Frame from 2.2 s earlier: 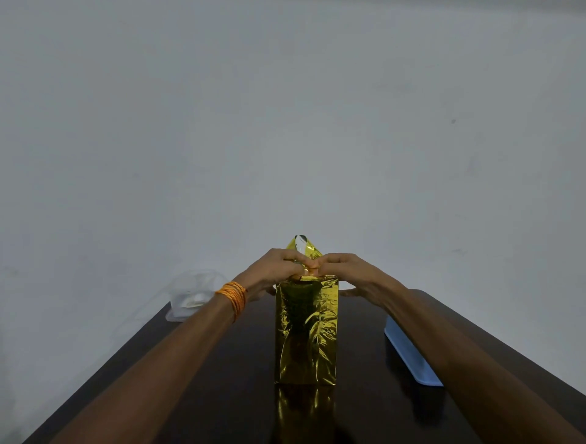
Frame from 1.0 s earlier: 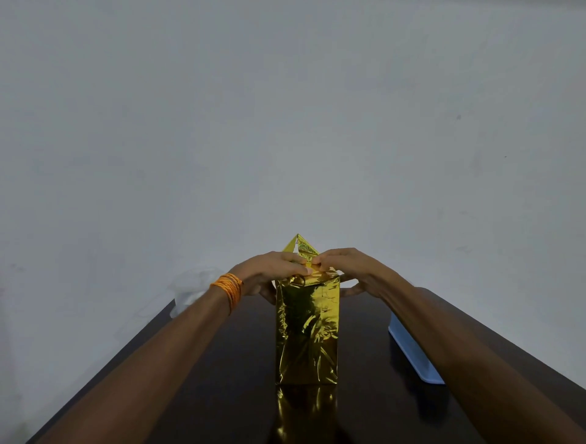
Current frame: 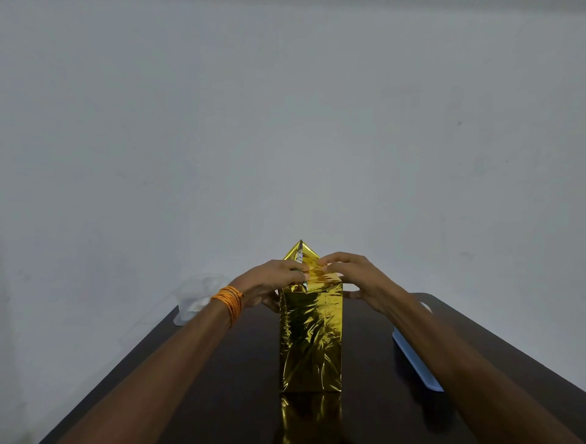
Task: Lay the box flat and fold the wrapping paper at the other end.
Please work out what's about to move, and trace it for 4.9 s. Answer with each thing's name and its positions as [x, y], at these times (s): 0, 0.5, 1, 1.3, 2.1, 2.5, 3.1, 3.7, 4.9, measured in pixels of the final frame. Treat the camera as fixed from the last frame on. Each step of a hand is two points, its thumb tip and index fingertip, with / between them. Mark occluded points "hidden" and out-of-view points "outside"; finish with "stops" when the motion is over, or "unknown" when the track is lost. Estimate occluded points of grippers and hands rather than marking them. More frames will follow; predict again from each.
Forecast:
right hand: [322, 268]/[317, 265] [318, 270]/[314, 272] [317, 269]/[313, 272] [317, 269]/[312, 271] [436, 325]/[452, 333] [434, 328]/[442, 330] [437, 335]/[441, 337] [442, 342]/[444, 346] [408, 301]/[403, 306]

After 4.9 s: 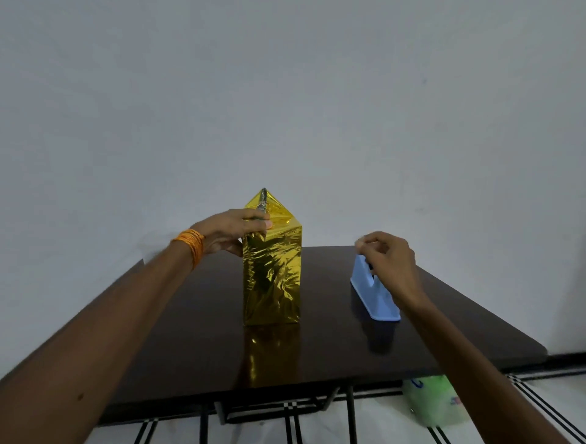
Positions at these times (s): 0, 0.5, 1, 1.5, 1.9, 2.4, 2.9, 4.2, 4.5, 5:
left hand: [272, 224]/[271, 219] [274, 225]/[269, 217] [272, 227]/[268, 219] [274, 227]/[267, 216] [273, 225]/[270, 216] [272, 209]/[267, 206] [260, 224]/[249, 199] [360, 262]/[358, 265] [385, 299]/[371, 282] [387, 300]/[371, 283]
right hand: [359, 243]/[355, 248] [275, 209]/[270, 171] [269, 215]/[256, 191] [268, 221]/[254, 195] [271, 212]/[279, 198] [272, 219]/[281, 217] [272, 218]/[282, 219] [389, 265]/[400, 273] [384, 272]/[390, 281] [382, 262]/[390, 271]

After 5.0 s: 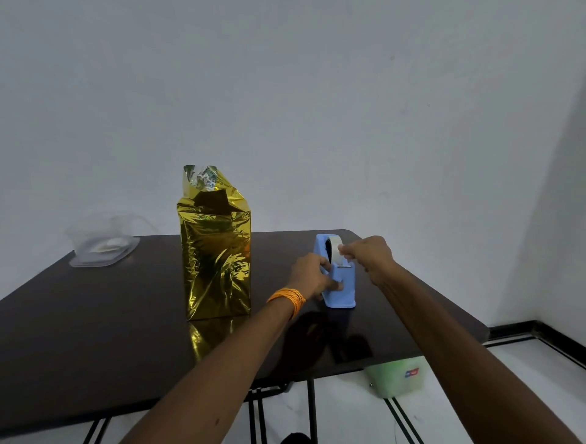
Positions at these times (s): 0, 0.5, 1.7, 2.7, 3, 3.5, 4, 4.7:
left hand: [342, 288]/[328, 270] [343, 288]/[329, 271] [180, 162]/[211, 165] [175, 206]/[181, 207] [188, 201]/[198, 201] [172, 179]/[186, 181] [188, 181]/[189, 184] [187, 199]/[196, 198]
right hand: [339, 249]/[347, 257] [346, 278]/[352, 286] [236, 188]/[231, 164] [238, 188]/[230, 174] [241, 188]/[233, 174] [202, 175]/[204, 153] [187, 183]/[217, 150] [227, 171]/[244, 142]

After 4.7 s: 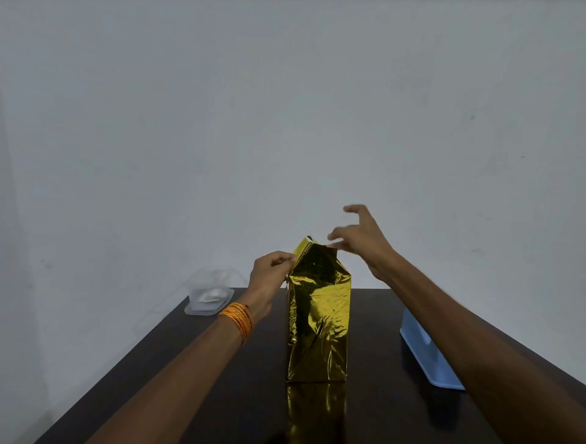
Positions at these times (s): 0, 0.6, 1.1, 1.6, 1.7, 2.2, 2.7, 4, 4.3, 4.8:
left hand: [291, 260]/[298, 260] [307, 266]/[313, 265] [324, 275]/[320, 262] [329, 291]/[318, 265] [329, 291]/[318, 265] [325, 292]/[319, 264] [327, 294]/[321, 263] [327, 291]/[320, 258] [309, 232]/[300, 230] [316, 268]/[304, 243]
right hand: [329, 237]/[341, 211] [336, 263]/[337, 233] [332, 266]/[337, 232] [332, 249]/[331, 234] [336, 241]/[335, 242] [330, 254]/[327, 249] [321, 255]/[315, 233] [321, 263]/[327, 256] [323, 265]/[331, 260] [321, 264]/[330, 263]

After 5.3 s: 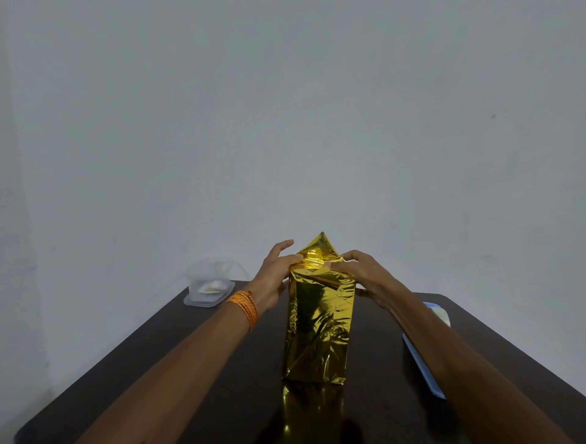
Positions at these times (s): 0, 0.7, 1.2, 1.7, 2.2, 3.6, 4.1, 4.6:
left hand: [300, 258]/[298, 243] [295, 255]/[304, 244] [289, 233]/[294, 228] [413, 280]/[425, 280] [452, 369]/[432, 351] [427, 367]/[430, 347] [380, 228]/[390, 226] [298, 261]/[317, 250]
right hand: [326, 261]/[335, 262] [326, 262]/[335, 264] [353, 247]/[352, 258] [443, 294]/[441, 299] [448, 334]/[450, 347] [474, 353]/[488, 376] [388, 288]/[394, 252] [333, 275]/[344, 237]

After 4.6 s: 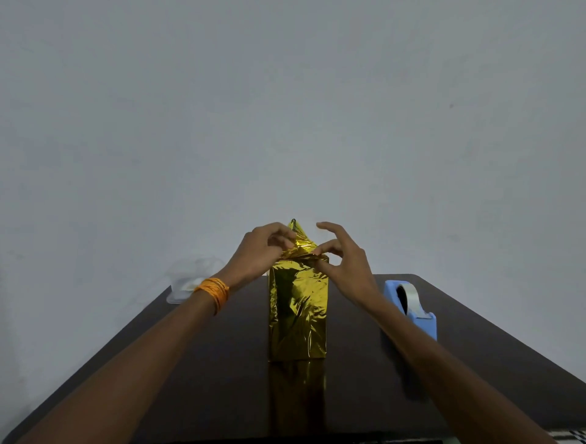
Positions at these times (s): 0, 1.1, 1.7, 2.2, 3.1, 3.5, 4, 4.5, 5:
left hand: [277, 251]/[294, 239] [302, 221]/[302, 228] [303, 224]/[300, 220] [304, 227]/[302, 230] [305, 244]/[301, 244] [304, 248]/[298, 245] [297, 245]/[287, 234] [282, 231]/[278, 229] [289, 250]/[293, 249]
right hand: [310, 261]/[318, 226] [306, 241]/[322, 202] [306, 235]/[320, 203] [310, 231]/[321, 203] [336, 250]/[332, 238] [315, 245]/[328, 218] [305, 253]/[319, 230] stops

